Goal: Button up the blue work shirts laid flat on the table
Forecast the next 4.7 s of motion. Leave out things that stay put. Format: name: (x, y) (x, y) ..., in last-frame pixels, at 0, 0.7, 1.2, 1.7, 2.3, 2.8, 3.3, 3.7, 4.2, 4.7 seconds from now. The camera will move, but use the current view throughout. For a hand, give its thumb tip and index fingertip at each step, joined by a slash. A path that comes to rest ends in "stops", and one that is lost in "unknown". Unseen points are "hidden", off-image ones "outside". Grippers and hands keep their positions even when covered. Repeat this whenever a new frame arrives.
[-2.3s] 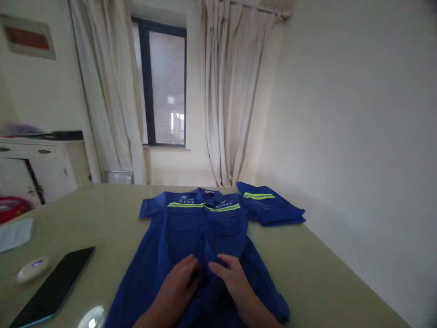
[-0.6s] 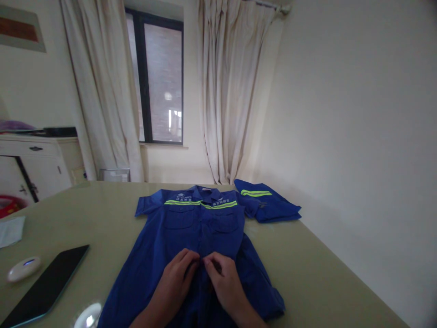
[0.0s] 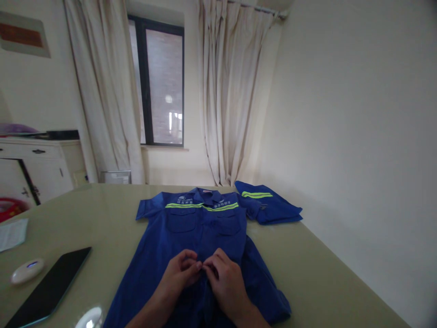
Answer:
blue work shirt with reflective stripes: (201, 251) (199, 256) (199, 265) (203, 254) (200, 246) (198, 251) stops
left hand: (202, 260)/(196, 258) (198, 257)/(201, 270) (191, 294)/(201, 268) (199, 253)/(200, 257) (197, 252)/(199, 254) (195, 255)/(203, 255) (197, 252)/(202, 256) (196, 252)/(200, 253) (196, 252)/(200, 250) (202, 248)/(200, 249)
right hand: (207, 264)/(204, 268) (207, 262)/(203, 265) (205, 257)/(207, 251) (208, 249)/(208, 252) (209, 247)/(207, 250) (206, 262)/(201, 258) (203, 250)/(201, 251) stops

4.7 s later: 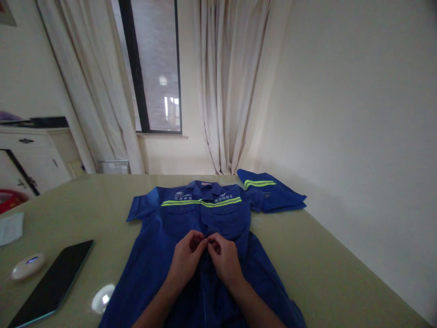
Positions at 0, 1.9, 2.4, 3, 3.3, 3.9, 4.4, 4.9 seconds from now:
blue work shirt with reflective stripes: (203, 247) (214, 297) (204, 271) (207, 260) (206, 260) (206, 268) (206, 269) (204, 265)
right hand: (208, 242)/(203, 243) (277, 311)/(271, 303) (213, 252)/(211, 246) (217, 239)/(215, 241) (215, 236)/(214, 239) (210, 243)/(205, 243) stops

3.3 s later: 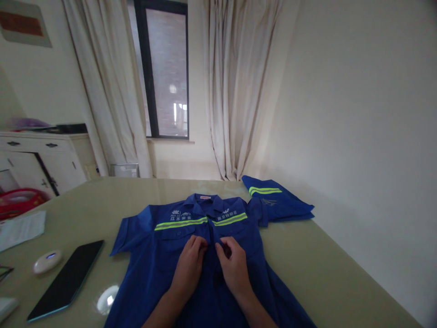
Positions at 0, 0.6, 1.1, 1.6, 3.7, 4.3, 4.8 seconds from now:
blue work shirt with reflective stripes: (208, 268) (208, 277) (208, 277) (207, 273) (209, 274) (209, 278) (208, 274)
left hand: (203, 247)/(208, 249) (203, 250)/(209, 252) (202, 249)/(207, 247) (206, 247)/(204, 240) (201, 249)/(206, 236) (207, 246)/(209, 241) (208, 240)/(212, 244)
right hand: (218, 244)/(217, 247) (213, 251)/(208, 250) (211, 248)/(207, 250) (214, 251)/(208, 252) (201, 316)/(204, 306) (220, 241)/(216, 242) (215, 242)/(211, 241)

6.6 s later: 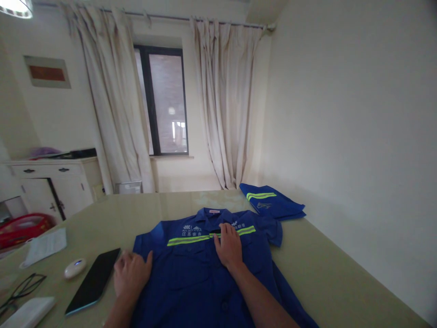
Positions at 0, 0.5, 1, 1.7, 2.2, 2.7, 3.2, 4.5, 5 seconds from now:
blue work shirt with reflective stripes: (214, 274) (214, 277) (217, 278) (212, 275) (210, 268) (211, 265) (211, 266) (215, 278) (217, 292)
left hand: (149, 252)/(136, 256) (159, 240)/(160, 233) (186, 255)/(184, 241) (183, 246)/(183, 237) (268, 261)/(264, 244) (267, 265)/(266, 249) (253, 260)/(257, 250) (163, 286)/(167, 268) (147, 319)/(141, 302)
right hand: (215, 235)/(218, 227) (211, 238)/(218, 227) (211, 240)/(216, 229) (270, 232)/(274, 227) (269, 223)/(272, 217) (249, 224)/(247, 216) (242, 232)/(240, 229) (247, 251)/(244, 237) unknown

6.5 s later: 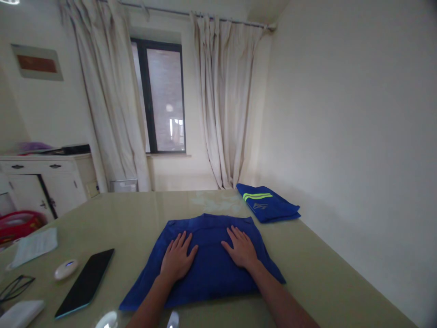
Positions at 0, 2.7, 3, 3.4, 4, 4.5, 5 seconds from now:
blue work shirt with reflective stripes: (207, 260) (233, 255) (225, 260) (222, 266) (227, 279) (245, 255) (271, 167)
left hand: (197, 243)/(192, 231) (205, 282)/(223, 254) (201, 274)/(215, 260) (197, 277)/(204, 276) (207, 257)/(209, 245) (197, 246)/(205, 238) (202, 246)/(207, 242)
right hand: (223, 239)/(226, 227) (240, 229)/(247, 216) (242, 229)/(253, 218) (250, 229)/(255, 220) (215, 249)/(216, 262) (241, 220)/(235, 219) (258, 170)/(255, 163)

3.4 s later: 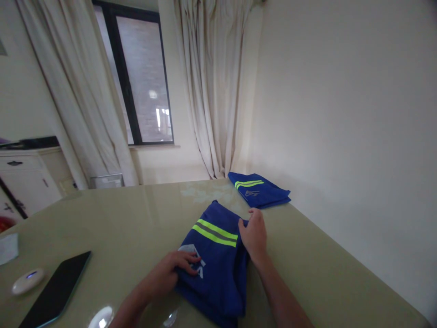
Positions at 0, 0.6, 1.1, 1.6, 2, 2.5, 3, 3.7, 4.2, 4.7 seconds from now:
blue work shirt with reflective stripes: (215, 259) (220, 272) (238, 246) (263, 155) (257, 186) (257, 186) (258, 186) (233, 216) (213, 252) (184, 244)
left hand: (186, 276)/(194, 274) (197, 254)/(200, 240) (185, 243)/(195, 233) (192, 242)/(197, 237) (183, 236)/(187, 244) (188, 252)/(177, 265) (192, 252)/(178, 264) (189, 244)/(182, 253) (216, 298)/(219, 264) (132, 240)/(120, 234)
right hand: (242, 220)/(247, 210) (206, 244)/(208, 257) (233, 212)/(227, 211) (249, 158)/(247, 150) (207, 247)/(203, 237) (207, 250)/(204, 240) (247, 198)/(245, 195) (213, 213)/(209, 212) (230, 224)/(227, 223) (219, 243)/(222, 224)

